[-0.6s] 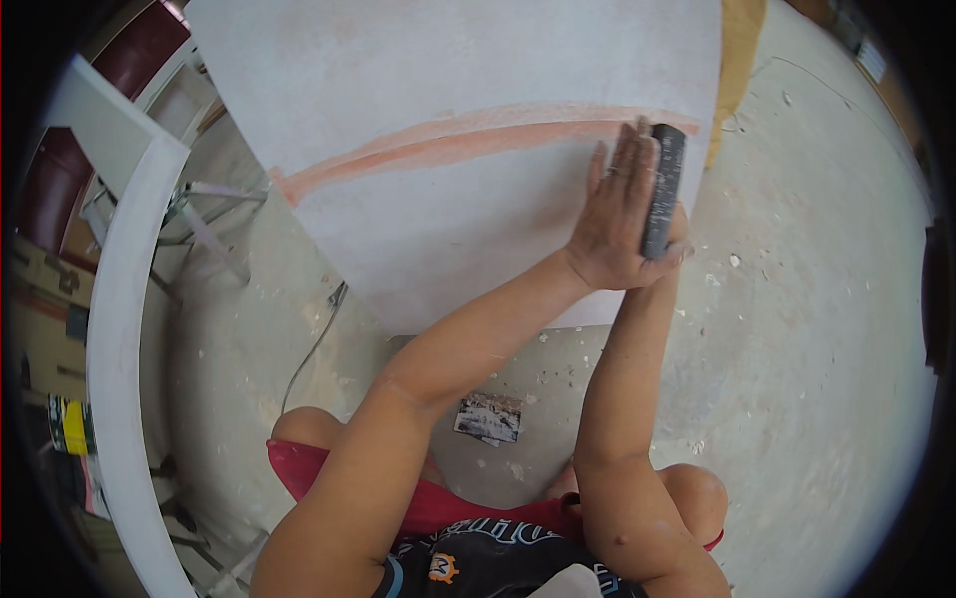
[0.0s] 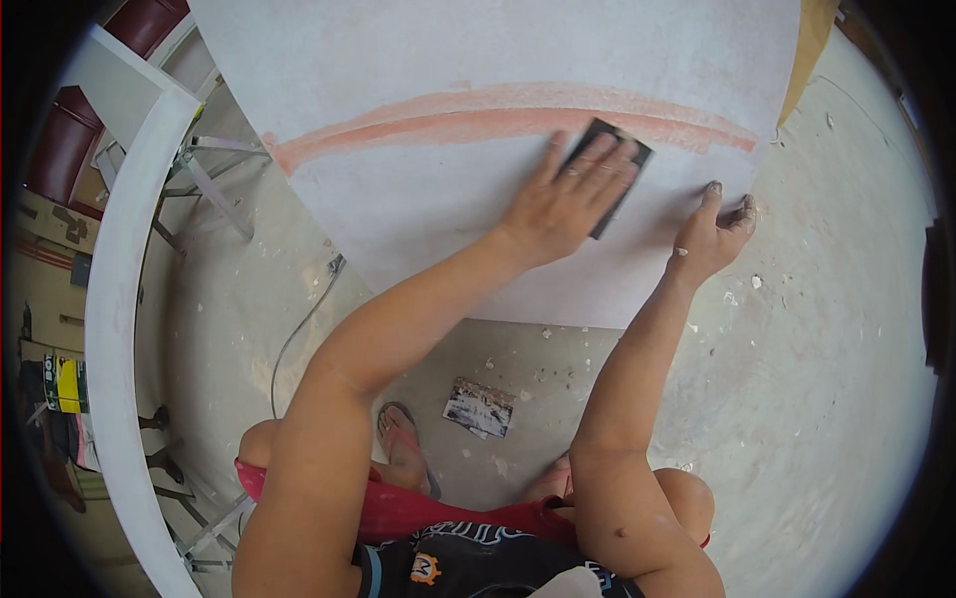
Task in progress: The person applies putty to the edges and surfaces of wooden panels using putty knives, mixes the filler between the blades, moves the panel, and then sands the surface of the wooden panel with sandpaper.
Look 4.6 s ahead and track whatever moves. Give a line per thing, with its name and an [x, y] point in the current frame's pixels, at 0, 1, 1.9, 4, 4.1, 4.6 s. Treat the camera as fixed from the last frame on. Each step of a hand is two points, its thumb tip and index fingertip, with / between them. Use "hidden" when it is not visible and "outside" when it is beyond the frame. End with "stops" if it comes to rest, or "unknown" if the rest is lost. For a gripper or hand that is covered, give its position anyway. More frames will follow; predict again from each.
black sanding block: [606, 176] [539, 138] [432, 143] [369, 227] [329, 176] [315, 159]
left hand: [595, 210]/[626, 175] [593, 174]/[551, 104] [482, 154]/[422, 102] [401, 206]/[339, 179] [377, 172]/[311, 152] [365, 161]/[302, 154]
right hand: [717, 187]/[744, 196] [732, 186]/[733, 195] [725, 177]/[742, 192] [737, 179]/[752, 197] stops

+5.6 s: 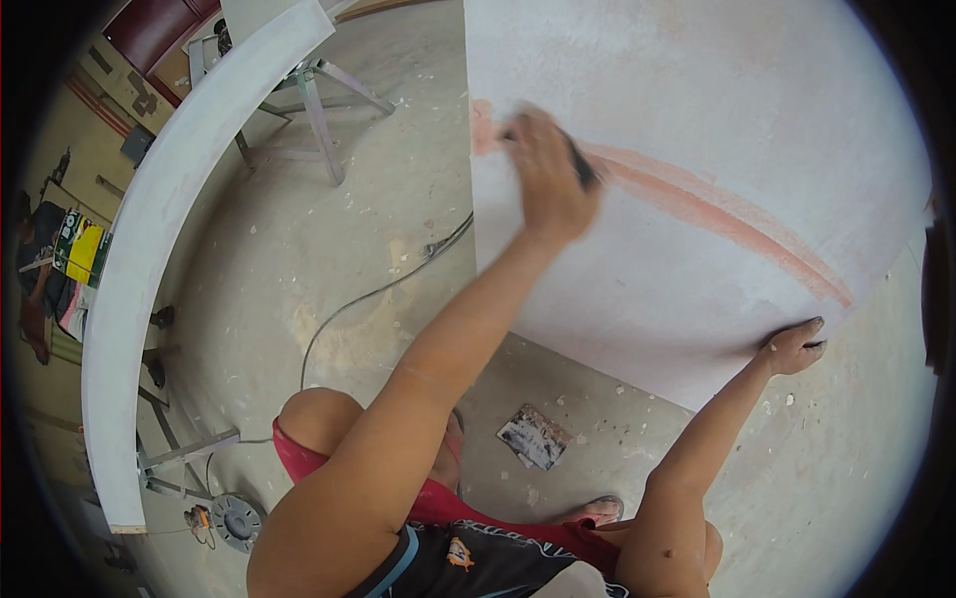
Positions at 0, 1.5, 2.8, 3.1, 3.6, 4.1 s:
black sanding block: [554, 160] [585, 208] [774, 272] [770, 251] [715, 231] [581, 232]
left hand: [613, 191]/[555, 130] [606, 256]/[629, 197] [768, 293]/[801, 286] [752, 274]/[782, 239] [708, 256]/[721, 201] [591, 226]/[551, 176]
right hand: [819, 319]/[821, 333] [807, 313]/[815, 325] [794, 330]/[800, 324] [802, 339]/[802, 328] [800, 332]/[808, 332] [809, 334]/[816, 334]

